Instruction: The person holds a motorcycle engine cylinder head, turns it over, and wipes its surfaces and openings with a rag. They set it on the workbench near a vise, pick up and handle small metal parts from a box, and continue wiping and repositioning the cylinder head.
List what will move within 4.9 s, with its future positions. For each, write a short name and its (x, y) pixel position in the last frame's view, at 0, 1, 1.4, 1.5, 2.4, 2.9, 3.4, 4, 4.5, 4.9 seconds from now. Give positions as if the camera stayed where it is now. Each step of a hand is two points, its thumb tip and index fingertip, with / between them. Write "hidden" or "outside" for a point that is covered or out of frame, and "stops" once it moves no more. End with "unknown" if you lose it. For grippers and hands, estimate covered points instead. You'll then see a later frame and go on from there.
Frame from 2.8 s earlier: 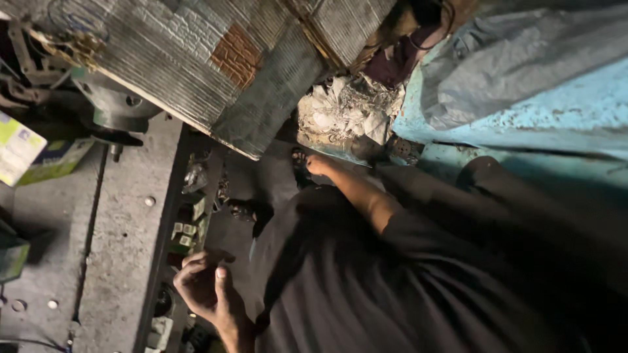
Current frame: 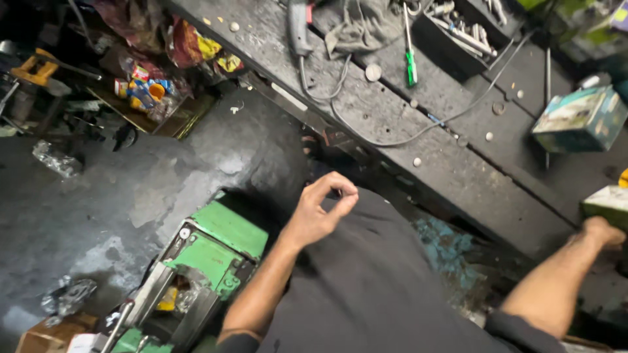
pinkish-brown rag: hidden hidden hidden hidden hidden (482, 190) (367, 141) (185, 195) (97, 139) (83, 27)
left hand: (353, 196)/(349, 191) (220, 23)/(225, 16) (198, 80)/(203, 69) (197, 106)/(203, 97) (339, 167)/(344, 144) (405, 166)/(406, 152) (331, 162)/(313, 147) (193, 204)/(160, 167) (101, 142)/(118, 136) (69, 47)/(73, 49)
right hand: (600, 213)/(618, 216) (524, 186)/(553, 196) (511, 195)/(540, 207) (504, 209)/(511, 220) (613, 234)/outside (479, 201)/(469, 194) (394, 150)/(378, 120) (201, 192)/(189, 195) (89, 118)/(83, 104) (88, 57)/(88, 49)

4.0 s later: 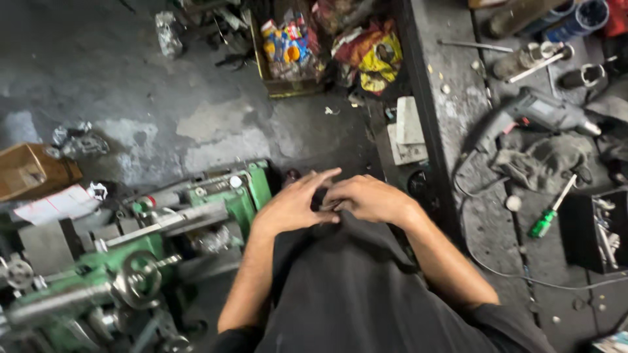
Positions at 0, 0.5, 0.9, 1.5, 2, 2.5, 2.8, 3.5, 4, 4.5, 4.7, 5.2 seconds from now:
pinkish-brown rag: (332, 203) (305, 106) (377, 26) outside outside outside outside outside outside outside outside outside
left hand: (336, 218)/(338, 170) (300, 107)/(310, 110) (356, 32)/(352, 33) outside (388, 22)/(402, 12) outside outside outside outside outside outside outside
right hand: (340, 208)/(329, 202) (333, 99)/(323, 76) (362, 50)/(365, 44) outside outside outside outside outside outside outside outside outside

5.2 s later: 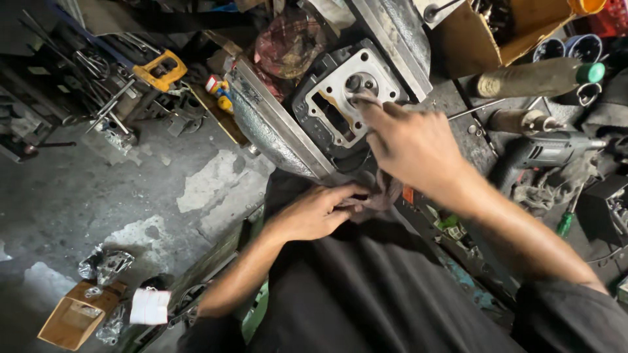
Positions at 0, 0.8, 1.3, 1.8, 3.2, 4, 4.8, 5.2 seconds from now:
pinkish-brown rag: (383, 188) (402, 188) (394, 188) (394, 191) (409, 185) (395, 197) (419, 173) (423, 209)
left hand: (352, 212)/(367, 190) (370, 217)/(372, 192) (367, 218)/(369, 195) (374, 216)/(378, 189) (378, 219)/(377, 192) (382, 215)/(386, 188) (378, 238)/(381, 195) (414, 108)/(417, 104)
right hand: (381, 141)/(370, 127) (415, 136)/(387, 130) (413, 119)/(416, 88) (393, 120)/(370, 105) (409, 130)/(392, 125) (396, 126)/(381, 96) (421, 160)/(400, 134) (446, 216)/(440, 207)

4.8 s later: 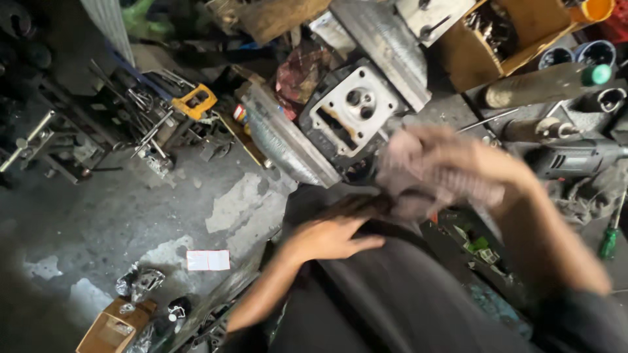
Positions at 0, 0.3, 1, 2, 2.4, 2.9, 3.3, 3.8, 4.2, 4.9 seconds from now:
pinkish-brown rag: (422, 176) (447, 217) (508, 176) (506, 138) (492, 146) (488, 167) (475, 195) (497, 201) (478, 210) outside
steel engine valve: hidden hidden hidden (556, 194) (525, 177) (507, 192) (493, 204) (477, 218) (456, 213) (440, 222)
left hand: (384, 242)/(386, 200) (407, 111)/(410, 108) outside (547, 184)/(569, 188) (514, 211)/(533, 212) (470, 196)/(490, 207) (472, 214)/(498, 208) (468, 228)/(500, 207) (453, 222)/(474, 200) (432, 228)/(452, 222)
right hand: (423, 163)/(402, 141) (456, 221)/(450, 212) (521, 196)/(491, 177) (519, 170)/(498, 138) (507, 164)/(486, 136) (494, 182)/(477, 171) (469, 212)/(465, 204) (472, 228)/(476, 219) (470, 231)/(478, 219) outside

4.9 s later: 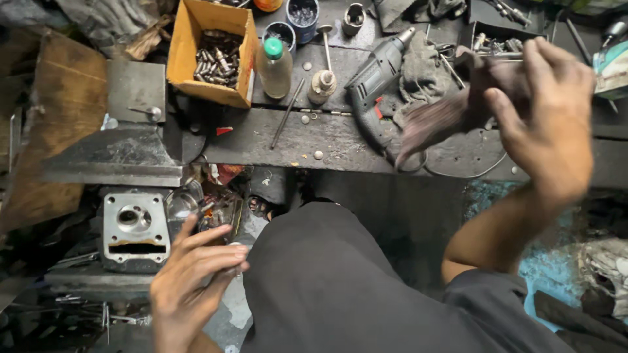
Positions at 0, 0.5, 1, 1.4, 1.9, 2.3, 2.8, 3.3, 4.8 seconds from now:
pinkish-brown rag: (466, 103) (402, 148) stops
steel engine valve: (238, 261) (285, 271) (254, 270) (237, 263) (215, 255) (185, 254) (202, 238) (203, 235) (208, 247)
left hand: (245, 265)/(240, 258) (272, 274)/(280, 270) (253, 265)/(252, 264) (256, 258)/(255, 257) (216, 254)/(214, 242) (191, 239)/(187, 250) (205, 229)/(195, 240) (206, 225)/(188, 240) (222, 256)/(194, 256)
right hand: (507, 86)/(526, 52) (307, 43)/(297, 33) (313, 36)/(297, 29) (311, 33)/(297, 20) (316, 22)/outside (282, 139)/(201, 149) (304, 187)/(229, 169) (263, 241)/(221, 180) (334, 29)/outside

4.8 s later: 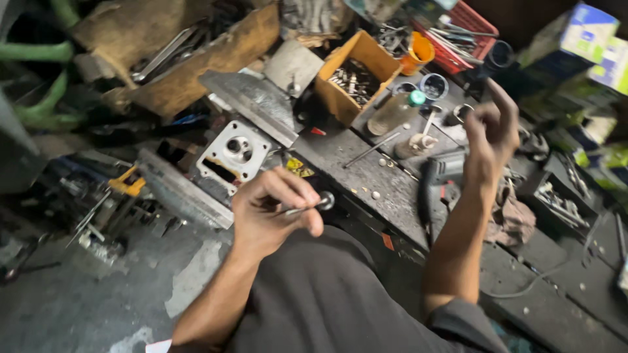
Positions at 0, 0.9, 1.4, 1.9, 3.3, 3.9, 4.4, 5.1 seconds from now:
steel engine valve: (312, 205) (305, 227) (304, 209) (301, 214) (296, 212) (296, 209) (330, 203) (317, 191)
plastic bottle with green cap: (394, 113) (394, 113) (344, 146) (361, 134) (313, 171) (362, 135) stops
left hand: (318, 218)/(296, 205) (311, 243)/(289, 225) (312, 222)/(286, 207) (310, 224)/(285, 210) (303, 222)/(277, 208) (303, 220)/(278, 205) (336, 212)/(313, 203) (309, 198)/(301, 203)
right hand: (468, 115)/(490, 84) (423, 106)/(420, 99) (339, 176)/(361, 138) (346, 152)/(396, 121) (326, 182)/(327, 141) (362, 148)/(409, 127) (412, 187)/(359, 155) (323, 197)/(335, 194)

